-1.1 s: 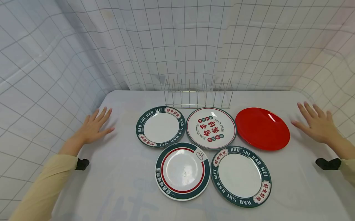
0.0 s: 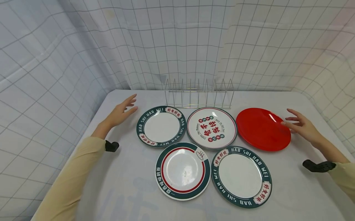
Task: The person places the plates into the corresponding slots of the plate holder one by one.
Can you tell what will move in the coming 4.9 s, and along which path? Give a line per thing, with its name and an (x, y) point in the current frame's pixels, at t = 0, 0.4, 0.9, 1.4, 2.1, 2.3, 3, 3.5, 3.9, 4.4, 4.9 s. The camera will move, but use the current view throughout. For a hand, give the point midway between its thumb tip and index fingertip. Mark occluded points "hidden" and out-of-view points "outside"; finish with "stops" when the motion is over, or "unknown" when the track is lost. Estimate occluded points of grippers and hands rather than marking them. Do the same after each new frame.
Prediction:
red plate: (263, 130) (263, 130) (263, 130) (263, 130) (264, 129) (264, 128) (264, 128) (264, 127) (266, 123) (270, 117) (266, 111)
left hand: (132, 101) (143, 94) (156, 89) (162, 88) stops
right hand: (279, 116) (276, 118) (273, 121) (271, 123) (274, 122) (272, 121) (272, 120) (276, 119) (281, 115) (287, 110) (282, 103)

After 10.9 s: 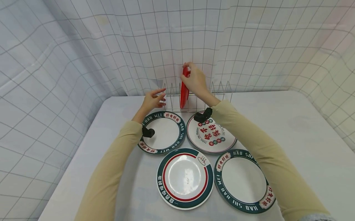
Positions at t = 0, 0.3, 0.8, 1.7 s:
right hand: (177, 70) (176, 71) (178, 72) (188, 74)

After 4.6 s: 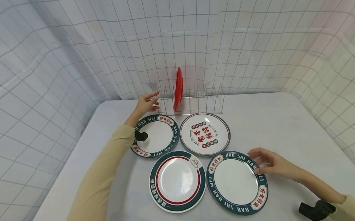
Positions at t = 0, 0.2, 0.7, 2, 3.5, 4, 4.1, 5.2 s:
white plate with lettered teal rim: (237, 183) (238, 183) (238, 184) (239, 184) (240, 157) (233, 133) (231, 130) (208, 97)
right hand: (245, 162) (244, 164) (242, 167) (244, 165) (254, 146) (247, 125) (245, 123) (220, 91)

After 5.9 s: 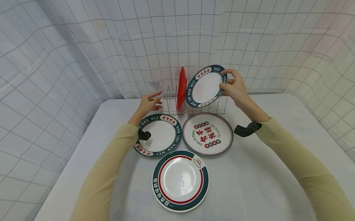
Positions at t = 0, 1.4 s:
white plate with lettered teal rim: (206, 87) (199, 85)
right hand: (215, 80) (201, 76)

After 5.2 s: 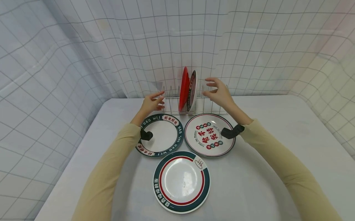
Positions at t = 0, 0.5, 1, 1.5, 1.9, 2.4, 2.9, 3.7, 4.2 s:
right hand: (199, 86) (212, 98) (218, 117) (216, 134) (209, 147) (204, 163) (197, 168) (193, 168) (189, 169)

